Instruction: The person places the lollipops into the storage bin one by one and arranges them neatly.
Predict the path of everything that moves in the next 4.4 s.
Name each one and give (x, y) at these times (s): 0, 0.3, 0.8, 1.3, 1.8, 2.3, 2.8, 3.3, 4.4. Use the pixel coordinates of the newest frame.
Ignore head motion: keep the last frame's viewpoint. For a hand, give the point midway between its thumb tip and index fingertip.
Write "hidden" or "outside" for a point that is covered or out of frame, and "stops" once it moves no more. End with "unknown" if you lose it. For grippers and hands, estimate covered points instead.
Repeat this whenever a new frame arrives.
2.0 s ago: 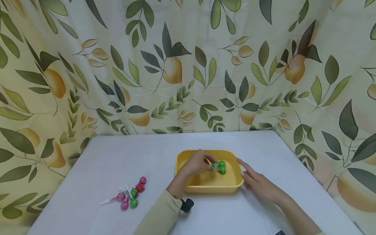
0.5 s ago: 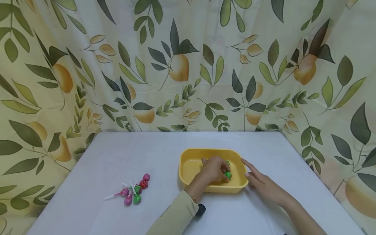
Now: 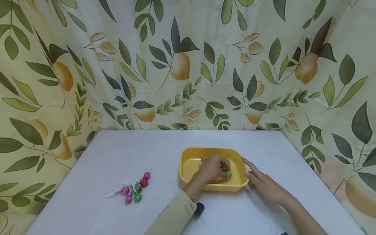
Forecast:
left hand: (236, 175) (235, 171) (229, 171) (213, 165) (190, 165) (168, 174) (148, 186) (145, 194) (147, 193)

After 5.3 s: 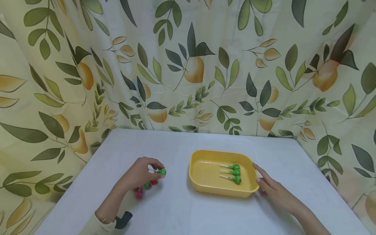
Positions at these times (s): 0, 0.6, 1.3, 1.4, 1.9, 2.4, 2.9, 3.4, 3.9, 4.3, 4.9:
green lollipop: (162, 172) (181, 161) (205, 163) (208, 164) (220, 170) (232, 178) (240, 182) (242, 185) (239, 184) stops
left hand: (171, 174) (191, 163) (214, 166) (218, 166) (229, 172) (241, 180) (248, 185) (250, 187) (247, 186) (247, 186) (240, 177)

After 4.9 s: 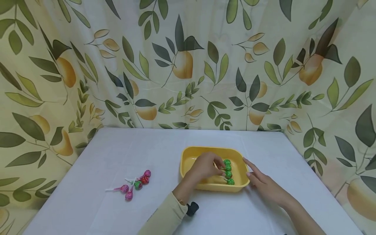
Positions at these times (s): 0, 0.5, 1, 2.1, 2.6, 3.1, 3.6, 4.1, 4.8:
pink lollipop: (147, 174) (147, 174) (147, 174) hidden hidden hidden (126, 169) (128, 165) (143, 155)
left hand: (231, 172) (222, 171) (204, 169) (169, 171) (155, 170) (143, 169) (134, 170) (137, 167) (151, 156)

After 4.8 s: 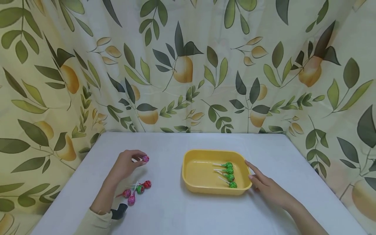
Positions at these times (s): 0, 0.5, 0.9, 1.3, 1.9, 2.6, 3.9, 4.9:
pink lollipop: (145, 159) (158, 153) (171, 153) (185, 156) (200, 158) (208, 161) stops
left hand: (153, 160) (167, 155) (180, 155) (193, 157) (207, 159) (215, 163) (212, 159) (183, 169)

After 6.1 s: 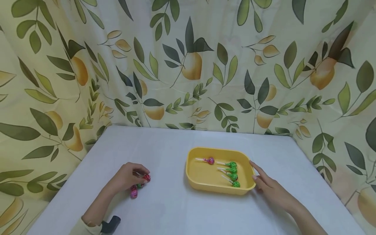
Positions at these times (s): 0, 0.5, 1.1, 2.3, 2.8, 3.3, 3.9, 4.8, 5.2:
red lollipop: (146, 178) (147, 177) (148, 176) (169, 160) (181, 156) (200, 158) (210, 161) (210, 165) (210, 165)
left hand: (155, 178) (154, 179) (156, 178) (178, 162) (190, 158) (208, 160) (217, 163) (219, 166) (218, 167)

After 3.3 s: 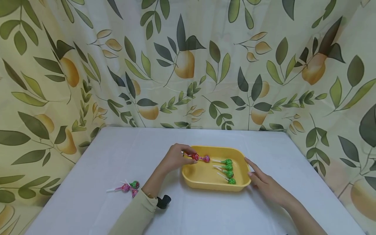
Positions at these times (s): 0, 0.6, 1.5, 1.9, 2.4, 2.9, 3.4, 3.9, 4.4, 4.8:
red lollipop: (195, 157) (205, 159) (206, 163) stops
left hand: (203, 158) (213, 161) (214, 164) (214, 164) (215, 161) (212, 156) (203, 155) (189, 155) (172, 162) (162, 171)

